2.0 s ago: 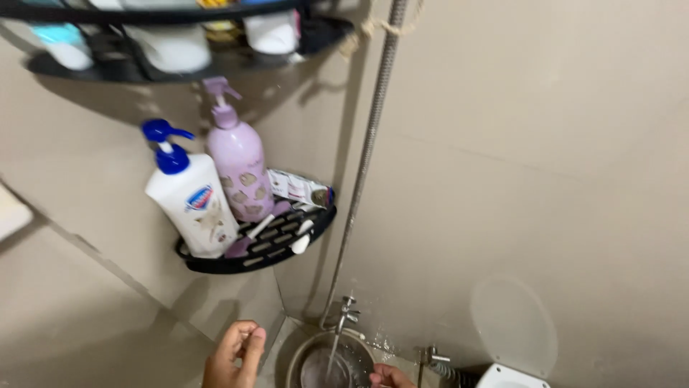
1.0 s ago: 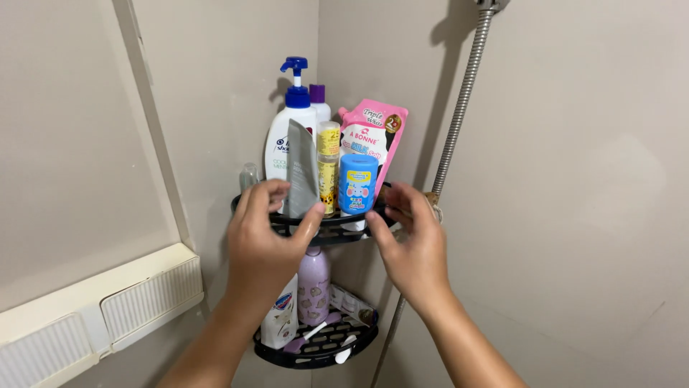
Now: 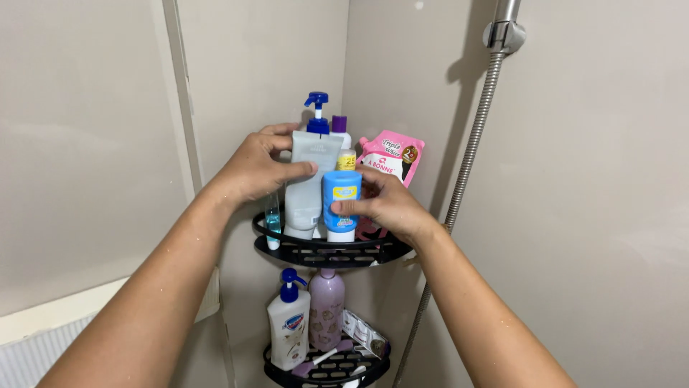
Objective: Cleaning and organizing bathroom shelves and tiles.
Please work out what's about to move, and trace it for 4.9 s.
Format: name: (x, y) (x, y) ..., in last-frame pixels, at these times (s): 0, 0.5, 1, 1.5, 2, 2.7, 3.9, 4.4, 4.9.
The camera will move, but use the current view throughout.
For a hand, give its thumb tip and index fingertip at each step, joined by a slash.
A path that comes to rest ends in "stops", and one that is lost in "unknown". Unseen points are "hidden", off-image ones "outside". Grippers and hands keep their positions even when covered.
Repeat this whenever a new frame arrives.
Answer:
gray squeeze tube: (309, 183) (313, 191) (342, 145) (277, 164) (348, 256) (437, 287) (422, 300) (426, 302) (435, 303)
large white shampoo bottle with blue pump: (314, 145) (326, 157) (359, 109) (303, 134) (366, 228) (442, 260) (454, 257) stops
small blue bottle with white cap: (341, 204) (343, 213) (433, 209) (385, 249) (442, 350) (481, 347) (455, 327) (453, 327) (459, 330)
slim yellow bottle: (346, 164) (358, 169) (453, 141) (398, 181) (474, 307) (517, 320) (479, 282) stops
left hand: (313, 168)/(312, 152) (317, 172)/(320, 163) (320, 111)/(319, 109) (254, 128)/(268, 127) (346, 235)/(355, 233) (443, 278)/(441, 274) (427, 307)/(419, 296) (423, 313)/(413, 300) (411, 313)/(400, 279)
right hand: (335, 209)/(336, 182) (332, 211)/(334, 194) (387, 187)/(408, 152) (321, 207)/(347, 190) (401, 315)/(431, 305) (463, 328)/(481, 323) (445, 323)/(465, 308) (442, 329)/(465, 319) (424, 358)/(462, 367)

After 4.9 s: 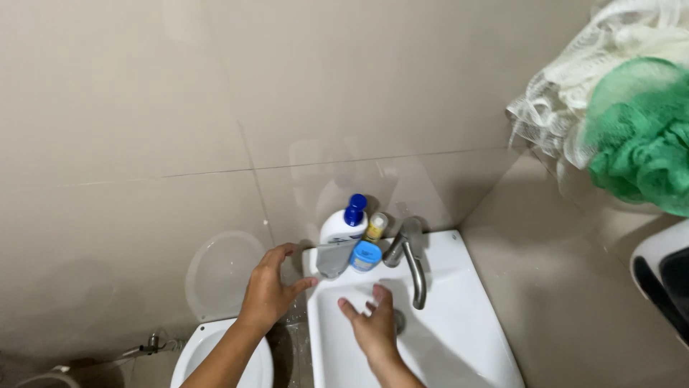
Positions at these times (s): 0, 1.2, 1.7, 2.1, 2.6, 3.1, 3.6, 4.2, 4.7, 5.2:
white bottle with purple cap: hidden hidden hidden hidden hidden hidden hidden hidden outside (311, 200)
pink spouted pouch: hidden hidden hidden hidden hidden hidden hidden hidden outside (359, 252)
small clear tube of teal gel: hidden hidden hidden outside outside outside outside hidden outside (323, 212)
wooden brush with rope loop: hidden outside outside outside outside outside hidden outside (162, 316) (397, 293)
right hand: (340, 301)/(375, 285) outside unknown

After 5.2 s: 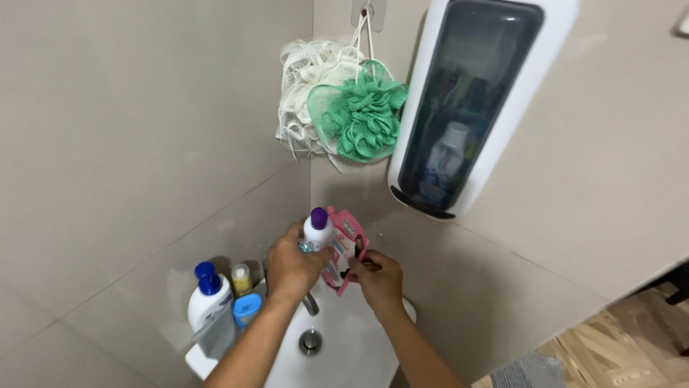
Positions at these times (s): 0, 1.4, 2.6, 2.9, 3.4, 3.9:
white bottle with purple cap: (318, 234) (291, 233) (300, 230) (300, 230) (300, 230) hidden
pink spouted pouch: (344, 250) (311, 229) (323, 227) (323, 227) (323, 227) hidden
small clear tube of teal gel: (305, 248) hidden (277, 267) (277, 267) hidden hidden
wooden brush with rope loop: (367, 264) (334, 257) (335, 265) (345, 262) (345, 262) hidden
left hand: (330, 252)/(310, 228) (298, 277)/(269, 264) (314, 285)/(302, 279) (321, 306)/(312, 293) outside unknown
right hand: (353, 261)/(353, 261) (319, 263)/(316, 249) (347, 292)/(340, 268) (336, 302)/(324, 280) outside outside

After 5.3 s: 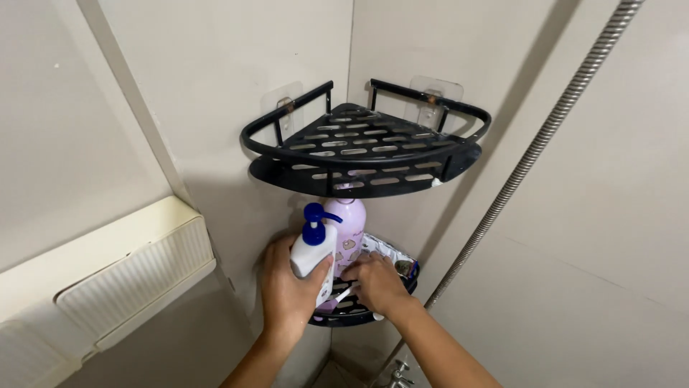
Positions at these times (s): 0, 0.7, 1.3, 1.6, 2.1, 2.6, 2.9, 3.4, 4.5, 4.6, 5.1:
white Safeguard pump bottle: (314, 262) (331, 262) (339, 270) (351, 286) (441, 332) outside hidden outside (636, 356) (654, 369) outside
lilac pump bottle: (346, 228) (352, 217) (361, 222) (377, 237) (461, 285) hidden hidden hidden outside outside outside
white printed sachet: (388, 255) (377, 252) (382, 244) (397, 244) (466, 277) outside outside outside outside (670, 385) (621, 365)
purple and white applicator brush: (342, 294) (375, 258) (386, 250) (409, 268) (504, 321) outside hidden outside outside outside outside
left hand: (328, 259)/(301, 236) (355, 239)/(354, 212) (359, 219)/(362, 212) (370, 234)/(378, 220) (426, 292)/(448, 249) outside outside outside (624, 336)/(636, 294) (642, 350)/(651, 299) (661, 383)/(636, 330)
right hand: (359, 291)/(345, 278) (403, 271)/(396, 256) (396, 268)/(394, 262) (409, 278)/(408, 268) (477, 325)/(482, 314) outside outside outside outside outside outside

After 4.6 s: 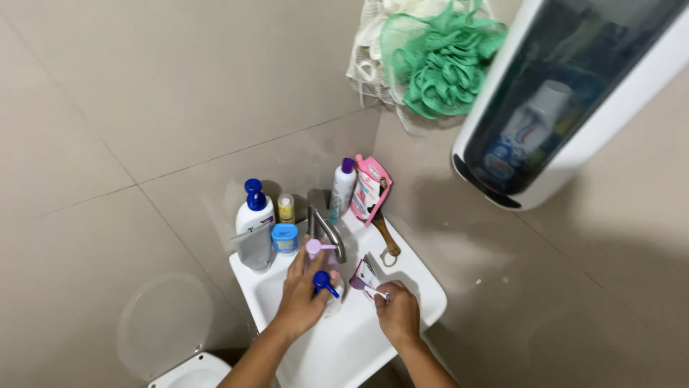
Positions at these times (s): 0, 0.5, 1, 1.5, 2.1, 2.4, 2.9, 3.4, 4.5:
white Safeguard pump bottle: (331, 295) (375, 300) (402, 342) stops
lilac pump bottle: (320, 262) (378, 274) stops
purple and white applicator brush: (371, 290) (373, 289) (372, 287) (418, 306) stops
white soap sliver: (202, 370) (202, 370) (202, 370) (202, 370) (202, 370) (202, 370) (202, 370) (202, 370) outside
left hand: (328, 283)/(322, 244) (342, 297)/(325, 268) (342, 312)/(319, 291) (271, 323)/(251, 293) outside outside outside outside outside/(212, 376)
right hand: (376, 295)/(377, 289) (376, 292)/(374, 284) (374, 289)/(375, 279) (333, 287)/(330, 274) (81, 384)/(67, 361) (206, 372)/(194, 343) (394, 386)/(373, 363) outside/(204, 367) outside

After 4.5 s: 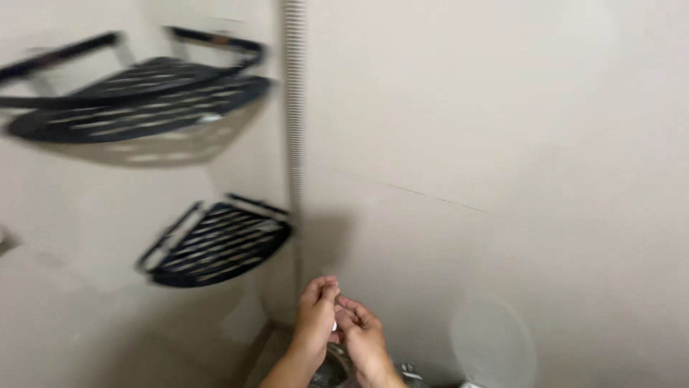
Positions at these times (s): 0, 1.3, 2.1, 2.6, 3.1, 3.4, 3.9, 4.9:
gray squeeze tube: (562, 151) (562, 151) (564, 199) (561, 209) (561, 209) (561, 209) (561, 209) hidden
white soap sliver: (334, 324) (506, 298) (502, 251) (511, 227) (532, 239) (532, 239) hidden hidden
left hand: (330, 286)/(334, 279) (416, 278)/(423, 278) (496, 241)/(484, 236) (455, 239)/(454, 234) (437, 254)/(436, 247) (436, 275)/(436, 270) (507, 364)/(506, 353) (453, 378)/(451, 354)
right hand: (340, 309)/(338, 299) (490, 313)/(489, 304) (463, 264)/(465, 261) (470, 258)/(474, 269) (484, 277)/(482, 280) (528, 314)/(518, 310) outside outside

